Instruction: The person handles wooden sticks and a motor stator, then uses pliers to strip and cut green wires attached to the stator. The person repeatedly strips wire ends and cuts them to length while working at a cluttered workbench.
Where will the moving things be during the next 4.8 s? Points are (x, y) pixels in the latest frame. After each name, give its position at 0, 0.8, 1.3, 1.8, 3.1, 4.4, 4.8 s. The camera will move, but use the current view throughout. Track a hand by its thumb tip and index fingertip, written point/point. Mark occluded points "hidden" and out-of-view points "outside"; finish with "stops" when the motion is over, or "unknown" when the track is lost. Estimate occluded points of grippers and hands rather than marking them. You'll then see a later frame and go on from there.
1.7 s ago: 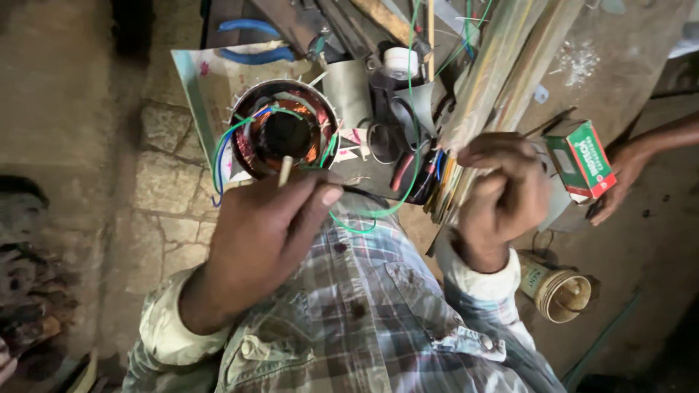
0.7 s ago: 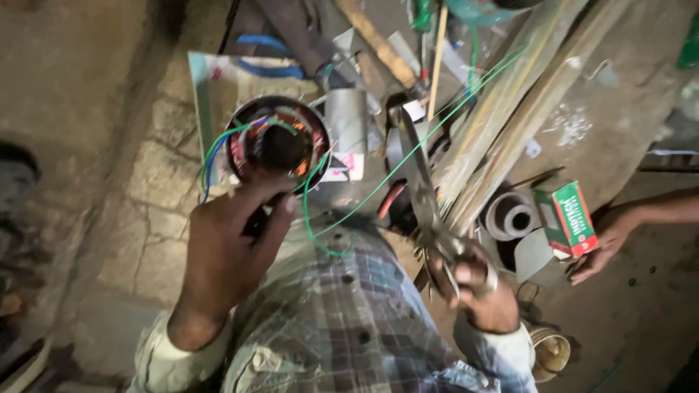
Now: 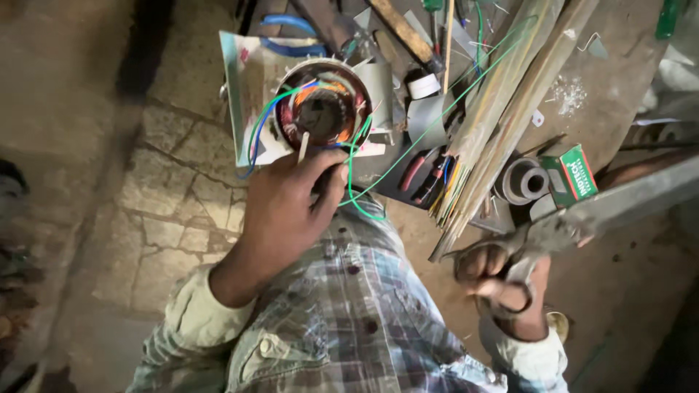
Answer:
large metal scissors: (559, 229) (464, 200) (459, 194) (456, 199) (457, 202) (449, 201) (451, 207)
long green wire: (437, 120) (445, 120) (446, 119) (451, 121) (455, 123) (446, 115) (450, 117)
thin cream insulation sleeve: (303, 150) (326, 169) (330, 173) (331, 175) (329, 185) (323, 173) (319, 178)
left hand: (347, 172)/(343, 159) (363, 179)/(357, 159) (367, 182)/(362, 163) (365, 182)/(363, 164) (363, 189)/(360, 172) (358, 180)/(355, 164) (359, 187)/(359, 170)
right hand: (488, 290)/(494, 271) (513, 246)/(501, 237) (500, 233)/(498, 230) (488, 238)/(493, 235) (484, 246)/(493, 240) (476, 247)/(481, 236) (486, 252)/(470, 226)

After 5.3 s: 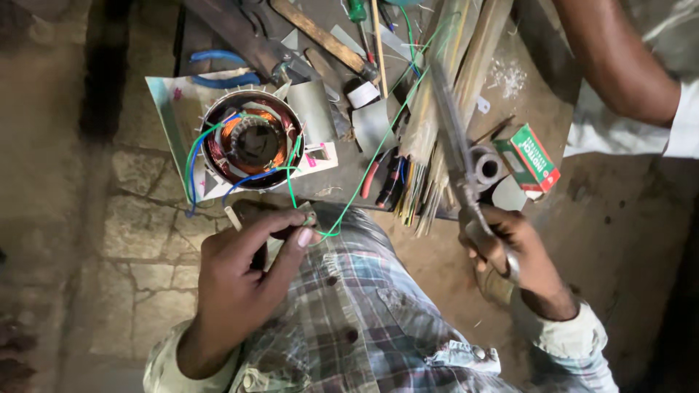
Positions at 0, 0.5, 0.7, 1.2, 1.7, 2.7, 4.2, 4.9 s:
large metal scissors: (463, 180) (436, 203) (421, 185) (385, 72) stops
long green wire: (393, 126) (382, 133) (379, 133) (396, 95) (341, 100) (339, 138) (393, 54) (385, 60)
thin cream insulation sleeve: (235, 221) (216, 224) (221, 228) (246, 199) (197, 182) (14, 143) (295, 113) (298, 116)
left hand: (306, 234)/(303, 219) (291, 245)/(292, 226) (292, 248)/(295, 232) (314, 214)/(311, 199) (264, 207)/(272, 195) (133, 170)/(126, 151) (308, 139)/(303, 123) (309, 142)/(306, 124)
right hand: (474, 234)/(467, 238) (422, 240)/(436, 250) (407, 222)/(429, 226) (452, 101)/(457, 90) outside (351, 149)/(353, 134) (348, 105)/(345, 98) (340, 116)/(339, 111)

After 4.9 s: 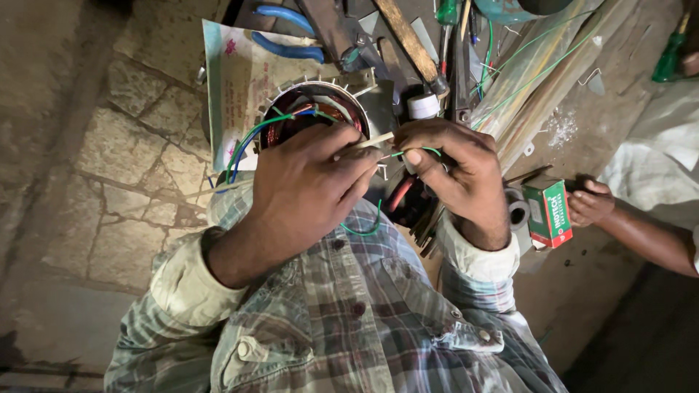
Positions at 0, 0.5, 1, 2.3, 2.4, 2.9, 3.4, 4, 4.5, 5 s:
long green wire: (483, 116) (486, 115) (497, 70) outside outside (451, 8) (452, 4) outside outside outside
thin cream insulation sleeve: (369, 143) (369, 144) (371, 144) (374, 141) (374, 142) (375, 140) (378, 137) (369, 157) (373, 138) (350, 126)
left hand: (372, 173)/(375, 154) (375, 169)/(370, 156) (374, 173)/(372, 156) (374, 175)/(374, 160) (372, 175)/(375, 156) (371, 174)/(373, 157) (372, 170)/(375, 154) (378, 166)/(370, 148) (383, 172)/(376, 154) (369, 164)/(359, 135)
right hand: (408, 150)/(408, 144) (410, 152)/(408, 141) (410, 154)/(409, 141) (405, 158)/(400, 142) (405, 158)/(403, 143) (401, 162)/(403, 147) (408, 163)/(407, 141) (430, 150)/(413, 135) (410, 172)/(405, 155) (420, 150)/(421, 136)

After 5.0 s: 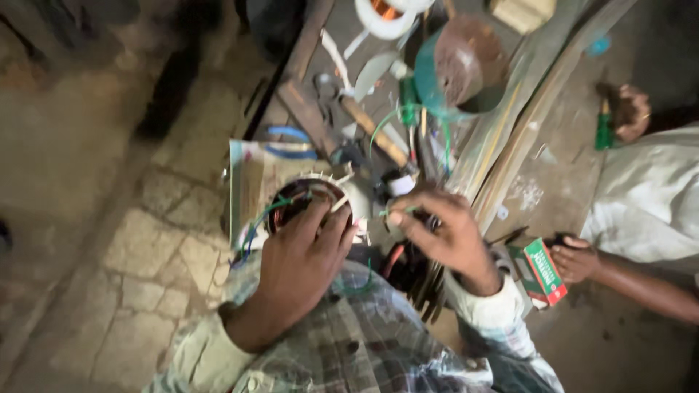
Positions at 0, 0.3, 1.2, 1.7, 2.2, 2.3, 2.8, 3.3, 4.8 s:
long green wire: (410, 107) (402, 109) (396, 115) (396, 117) (395, 116) (394, 113) (393, 112) (393, 112) (394, 119)
thin cream insulation sleeve: (339, 204) (347, 217) (354, 220) stops
left hand: (356, 231)/(345, 209) (359, 240)/(353, 223) (359, 243)/(358, 227) (362, 244)/(358, 228) (361, 242)/(357, 228) (360, 241)/(357, 227) (359, 241)/(358, 226) (361, 242)/(358, 227) (359, 240)/(362, 222)
right hand: (397, 218)/(397, 207) (388, 220)/(387, 210) stops

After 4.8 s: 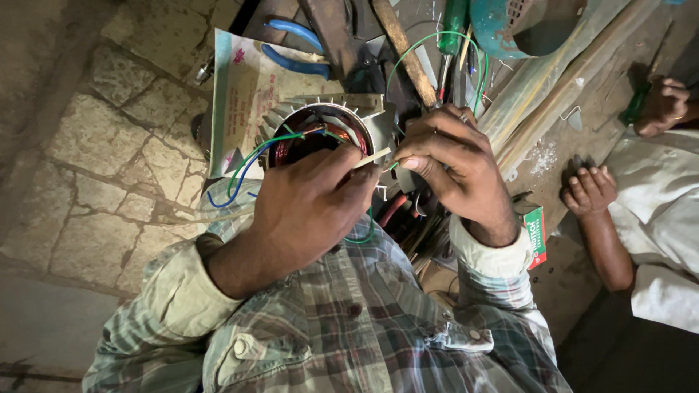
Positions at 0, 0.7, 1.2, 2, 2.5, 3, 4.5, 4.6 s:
long green wire: (446, 32) (445, 32) (445, 33) (443, 41) (444, 38) (454, 39) (466, 50) (465, 50)
thin cream insulation sleeve: (370, 158) (372, 159) (372, 160) (370, 156) (369, 155) (366, 152) (358, 147) (358, 147)
left hand: (368, 184)/(376, 163) (371, 184)/(371, 169) (370, 185)/(376, 166) (367, 181)/(365, 171) (366, 180)/(364, 171) (366, 182)/(367, 168) (363, 175)/(364, 157) (362, 174)/(362, 158)
right hand: (400, 163)/(403, 153) (400, 165)/(403, 155) (401, 163)/(401, 155) (399, 179)/(404, 164) (399, 174)/(398, 160) (397, 177)/(395, 160) (384, 176)/(382, 157) (384, 174)/(379, 157)

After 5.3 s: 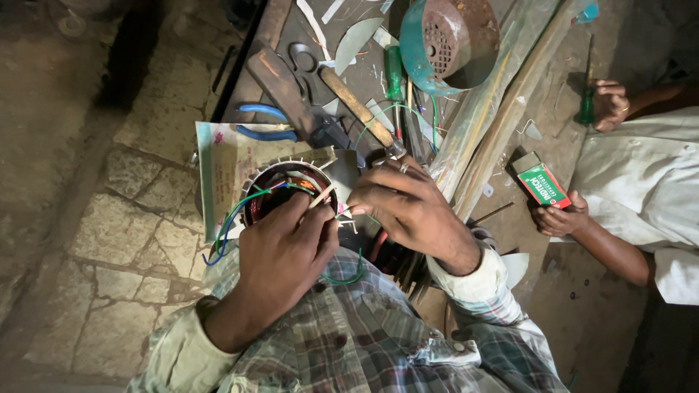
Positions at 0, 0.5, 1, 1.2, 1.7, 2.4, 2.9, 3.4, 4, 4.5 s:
long green wire: (399, 105) (399, 106) (400, 105) (384, 108) (381, 106) (400, 179) (476, 190) (502, 191) (470, 174) (428, 192)
thin cream insulation sleeve: (321, 196) (319, 196) (323, 202) (329, 197) (333, 197) (332, 195) (332, 196) (335, 197) stops
right hand: (365, 211)/(356, 203) (360, 219)/(356, 205) (370, 211)/(356, 203) (368, 214)/(355, 207) (360, 218)/(352, 211) (431, 179)/(433, 166) (627, 174)/(631, 171) outside/(689, 173) (598, 211)/(597, 142) unknown

